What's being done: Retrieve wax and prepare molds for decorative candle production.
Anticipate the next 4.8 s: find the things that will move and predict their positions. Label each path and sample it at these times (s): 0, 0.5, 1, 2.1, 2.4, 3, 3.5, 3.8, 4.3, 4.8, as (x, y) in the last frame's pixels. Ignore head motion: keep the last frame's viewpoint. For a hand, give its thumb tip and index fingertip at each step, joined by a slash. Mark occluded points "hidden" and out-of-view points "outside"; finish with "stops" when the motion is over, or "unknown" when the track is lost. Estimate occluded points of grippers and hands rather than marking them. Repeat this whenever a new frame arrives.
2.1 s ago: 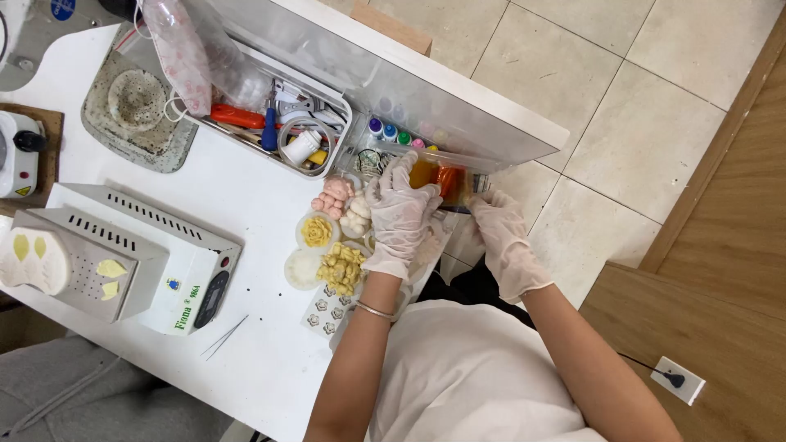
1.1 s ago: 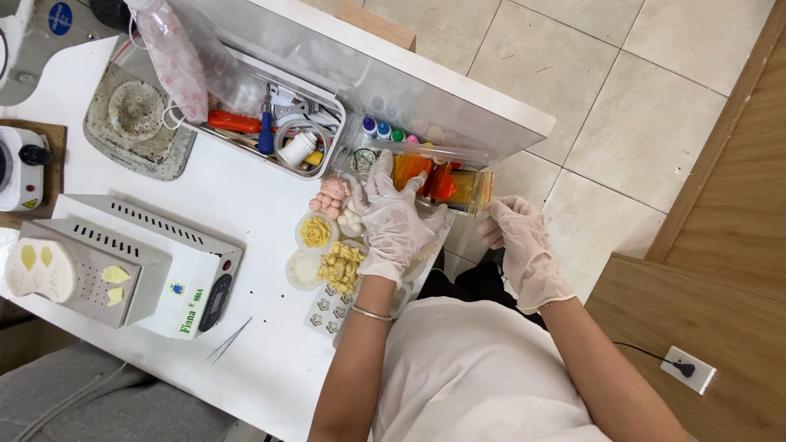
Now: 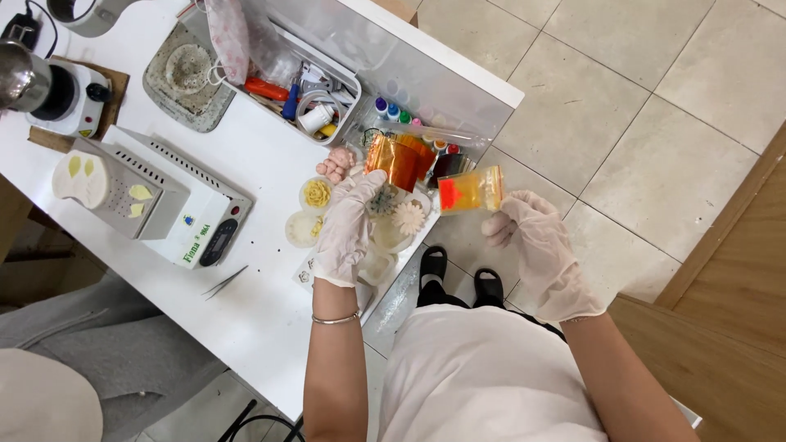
yellow and red dye packet: (469, 192) (504, 116) outside hidden hidden hidden hidden hidden hidden hidden
dark orange dye packet: (392, 161) (364, 95) outside (203, 92) (257, 154) (297, 331) outside outside outside outside
left hand: (378, 175)/(387, 169) (350, 114)/(351, 129) outside (208, 113)/(203, 109) (263, 158)/(278, 172) (299, 337)/(298, 352) outside outside outside outside
right hand: (508, 203)/(499, 208) (563, 102)/(539, 117) outside (196, 45)/(195, 64) (194, 163)/(214, 187) (283, 329)/(291, 320) outside outside outside outside

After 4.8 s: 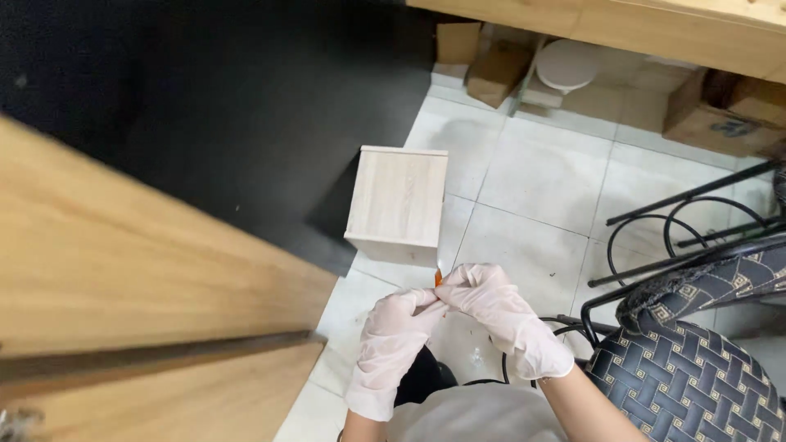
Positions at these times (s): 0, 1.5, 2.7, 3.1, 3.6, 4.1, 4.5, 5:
dark orange dye packet: (438, 277) outside outside outside outside outside outside outside
left hand: (444, 306)/(438, 298) outside outside outside outside outside outside outside
right hand: (439, 290)/(442, 299) outside outside outside outside outside outside outside

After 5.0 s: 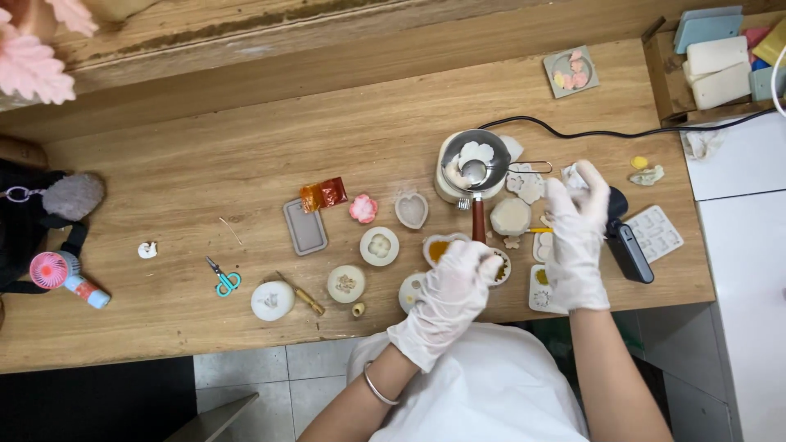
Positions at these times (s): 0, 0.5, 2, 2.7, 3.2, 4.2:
metal spoon: (504, 169) (486, 144) (479, 143) (471, 149) (478, 153) (487, 168)
left hand: (505, 269)/(499, 268) (475, 218)/(488, 232) (469, 215)/(479, 233) stops
right hand: (552, 183)/(576, 164) (495, 160)/(487, 143) (501, 166)/(491, 144) (482, 169)/(477, 156) (488, 171)/(484, 159) (496, 173)/(492, 159)

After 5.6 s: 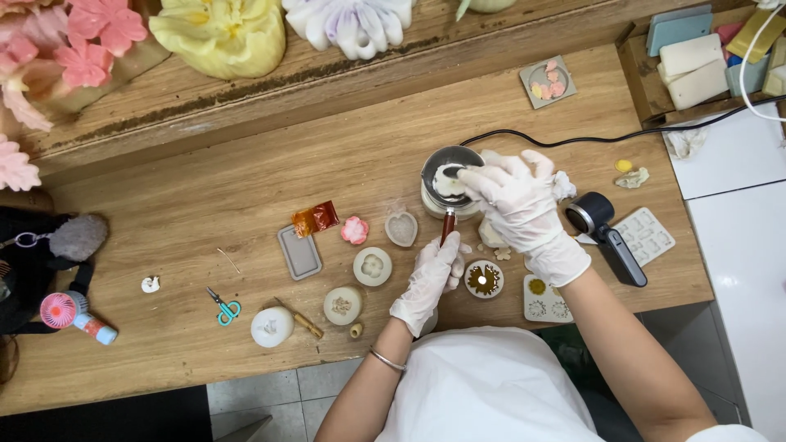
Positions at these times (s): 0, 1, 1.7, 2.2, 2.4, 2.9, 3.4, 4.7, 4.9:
right hand: (477, 196)/(463, 178) (474, 198)/(453, 187) (479, 197)/(462, 179) (481, 195)/(459, 181) (488, 180)/(465, 163) (484, 181)/(475, 172) (470, 200)/(449, 187) (485, 189)/(462, 177) (488, 181)/(465, 161)

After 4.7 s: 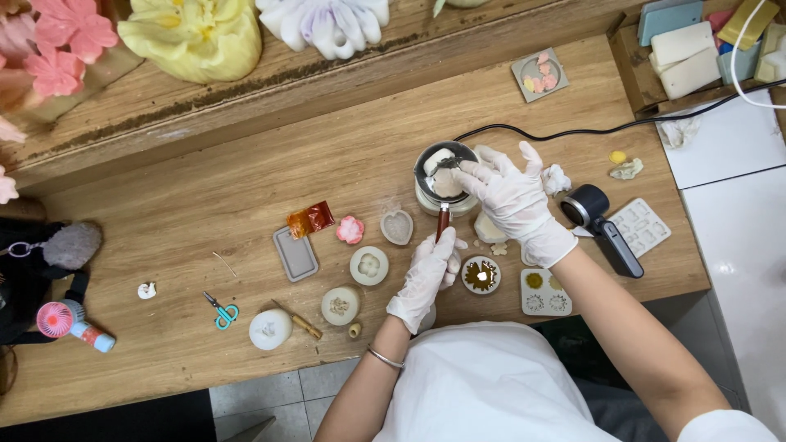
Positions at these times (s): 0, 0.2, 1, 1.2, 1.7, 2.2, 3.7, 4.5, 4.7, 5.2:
metal spoon: (452, 163) (455, 160) (450, 171) (452, 162) (452, 162) (449, 173) (449, 163) (459, 197) (449, 192) (460, 158)
right hand: (480, 186)/(457, 174) (483, 178)/(459, 158) (478, 194)/(455, 181) (481, 182)/(460, 163) (479, 191)/(459, 177) (482, 195)/(454, 180) (486, 194)/(460, 175) (484, 214)/(468, 198) (480, 216)/(456, 195) (472, 168)/(469, 156)

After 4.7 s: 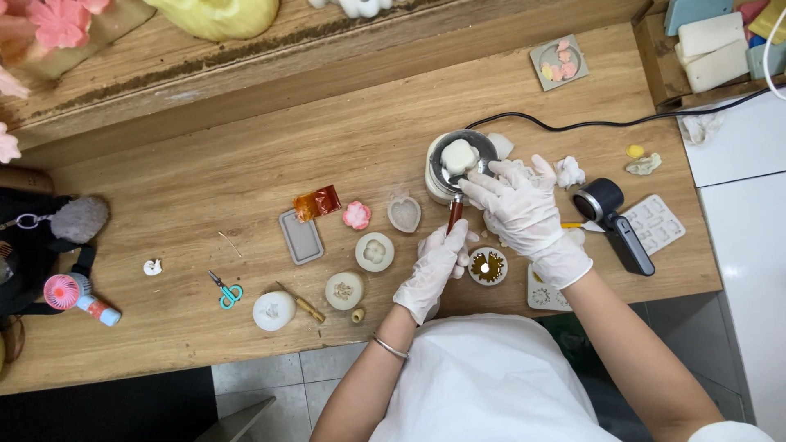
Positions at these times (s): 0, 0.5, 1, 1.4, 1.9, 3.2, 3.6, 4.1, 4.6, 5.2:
metal spoon: (459, 180) (472, 146) (466, 181) (477, 140) (485, 156) (473, 153) (463, 175) (469, 152) (469, 181) (476, 152)
right hand: (490, 207)/(467, 184) (484, 157)/(481, 144) (480, 187)/(475, 176) (490, 157)/(489, 141) (494, 166)/(494, 153) (499, 158)/(495, 147) (490, 190)/(475, 175) (481, 169)/(479, 155) (484, 178)/(486, 173) (483, 159)/(482, 148)

